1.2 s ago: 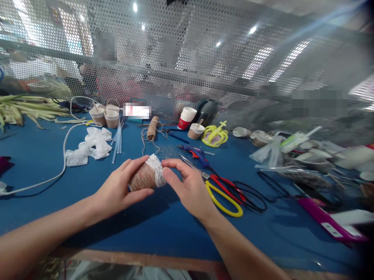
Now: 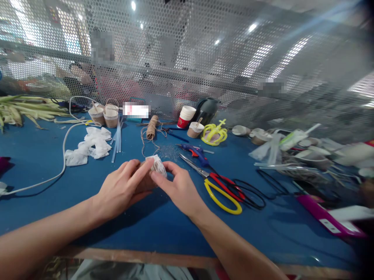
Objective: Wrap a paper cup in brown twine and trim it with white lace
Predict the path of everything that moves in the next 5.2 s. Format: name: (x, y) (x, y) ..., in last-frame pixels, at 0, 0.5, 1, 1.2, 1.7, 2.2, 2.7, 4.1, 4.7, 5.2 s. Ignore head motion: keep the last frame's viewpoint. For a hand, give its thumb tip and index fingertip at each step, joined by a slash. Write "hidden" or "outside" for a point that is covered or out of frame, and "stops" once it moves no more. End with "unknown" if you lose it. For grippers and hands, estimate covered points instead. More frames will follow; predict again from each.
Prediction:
white lace strip: (158, 166) (155, 167) (154, 165) (153, 164) (156, 164) (153, 167) (152, 169) (154, 175) (152, 170) (151, 167)
left hand: (148, 187)/(153, 159) (149, 183)/(147, 152) (150, 184)/(145, 152) (149, 187)/(143, 150) (148, 186)/(146, 151) (149, 175)/(143, 154) (150, 173)/(143, 157) (153, 184)/(141, 154) (151, 176)/(141, 156) (144, 161)/(147, 164)
right hand: (151, 172)/(152, 169) (182, 154)/(177, 162) (158, 175)/(163, 164) (153, 177)/(158, 168) (155, 174)/(156, 173) (155, 177)/(157, 181) (170, 164)/(168, 169) (168, 173)/(152, 172) (171, 176)/(149, 175) (177, 176)/(152, 177)

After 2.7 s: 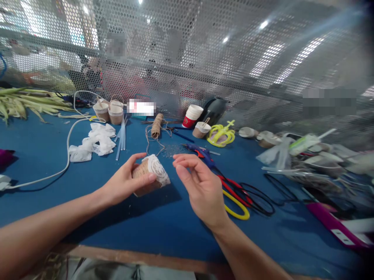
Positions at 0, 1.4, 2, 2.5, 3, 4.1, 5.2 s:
left hand: (156, 173)/(148, 156) (159, 186)/(147, 153) (157, 177)/(146, 155) (151, 161)/(153, 163) (149, 158)/(156, 171) (150, 162)/(146, 156) (147, 157)/(151, 160)
right hand: (179, 166)/(177, 171) (178, 176)/(160, 173) (183, 180)/(156, 177) (189, 180)/(160, 178) (192, 180)/(162, 181) (179, 180)/(159, 179) (182, 173)/(157, 176)

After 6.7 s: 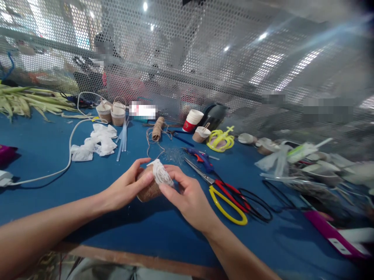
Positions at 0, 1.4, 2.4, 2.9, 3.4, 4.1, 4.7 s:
twine-wrapped paper cup: (151, 183) (151, 177) (141, 161) (148, 173) (146, 172) (147, 172) (143, 165)
white lace strip: (161, 173) (163, 186) (158, 176) (158, 187) (156, 191) (152, 193) (150, 186)
blue hot glue gun: (202, 158) (202, 158) (202, 158) (202, 158) (209, 152) (216, 146) (208, 180)
left hand: (154, 170)/(153, 160) (154, 173)/(154, 160) (146, 153)/(148, 158) (158, 178)/(151, 168) (156, 181)/(150, 168) (156, 183)/(149, 166) (151, 173)/(144, 162)
right hand: (161, 184)/(158, 182) (164, 184)/(165, 185) (160, 183)/(167, 192) (160, 179)/(161, 181) (189, 153)/(187, 155) (203, 154)/(205, 155) (191, 187)/(198, 197)

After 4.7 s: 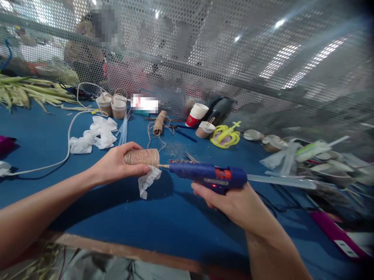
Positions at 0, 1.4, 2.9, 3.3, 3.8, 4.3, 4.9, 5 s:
twine-wrapped paper cup: (142, 159) (143, 162) (145, 166) (144, 164) (144, 165) stops
white lace strip: (148, 180) (150, 182) (148, 188) (147, 186) (150, 185) (152, 190) stops
blue hot glue gun: (210, 176) (211, 171) (211, 167) (211, 171) (208, 170) (212, 165) (216, 167) (215, 166)
left hand: (151, 167)/(144, 156) (154, 169)/(147, 161) (152, 178)/(147, 157) (151, 174)/(145, 156) (152, 175)/(146, 159) (152, 180)/(148, 160) stops
right hand: (192, 183)/(199, 193) (192, 179)/(196, 193) (193, 175)/(201, 189) (194, 180)/(202, 190) (191, 179)/(198, 191) (194, 175)/(200, 189) (196, 177)/(203, 187) (196, 176)/(203, 188)

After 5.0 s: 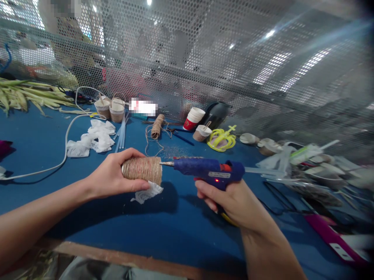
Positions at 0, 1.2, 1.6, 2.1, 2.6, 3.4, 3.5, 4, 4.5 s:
twine-wrapped paper cup: (142, 170) (141, 166) (143, 173) (143, 172) (142, 167) (138, 159) (139, 161) (144, 172) (158, 165)
white lace strip: (147, 193) (147, 188) (148, 194) (148, 196) (147, 189) (149, 177) (149, 177) (153, 183) (168, 179)
blue hot glue gun: (210, 170) (204, 178) (206, 172) (207, 174) (216, 151) (204, 156) stops
left hand: (149, 183)/(145, 163) (150, 177)/(143, 165) (150, 186)/(145, 165) (150, 185)/(145, 164) (149, 178)/(143, 159) (149, 165)/(141, 159) (149, 162)/(141, 159) (153, 167)/(146, 169) (148, 186)/(150, 146)
right hand: (192, 179)/(199, 191) (187, 187)/(194, 196) (188, 181)/(195, 194) (190, 182)/(197, 193) (199, 159)/(203, 167) (189, 152)/(186, 150) (175, 166)/(168, 156) (159, 181)/(156, 174) (171, 169)/(168, 167)

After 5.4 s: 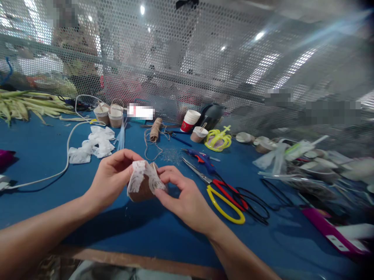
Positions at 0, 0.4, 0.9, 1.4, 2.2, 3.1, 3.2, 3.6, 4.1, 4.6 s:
twine-wrapped paper cup: (144, 184) (141, 186) (138, 191) (137, 193) (141, 188) (148, 175) (147, 174) (150, 177) (149, 178) (150, 181)
white lace strip: (147, 173) (145, 172) (145, 177) (144, 178) (154, 179) (157, 169) stops
left hand: (145, 162)/(141, 165) (144, 159)/(138, 162) (145, 160)/(138, 167) (148, 164)/(139, 170) (143, 156)/(153, 173) (160, 191)/(148, 161) (159, 189)/(146, 160) (160, 195)/(150, 167) (158, 185)/(154, 169) (157, 183)/(157, 172)
right hand: (156, 189)/(156, 191) (156, 194)/(158, 196) (154, 200)/(158, 202) (154, 200)/(158, 204) (157, 196)/(159, 197) (153, 181)/(158, 174) (154, 181)/(160, 171) (157, 176)/(159, 175) (160, 178)/(165, 164) (164, 178)/(167, 164)

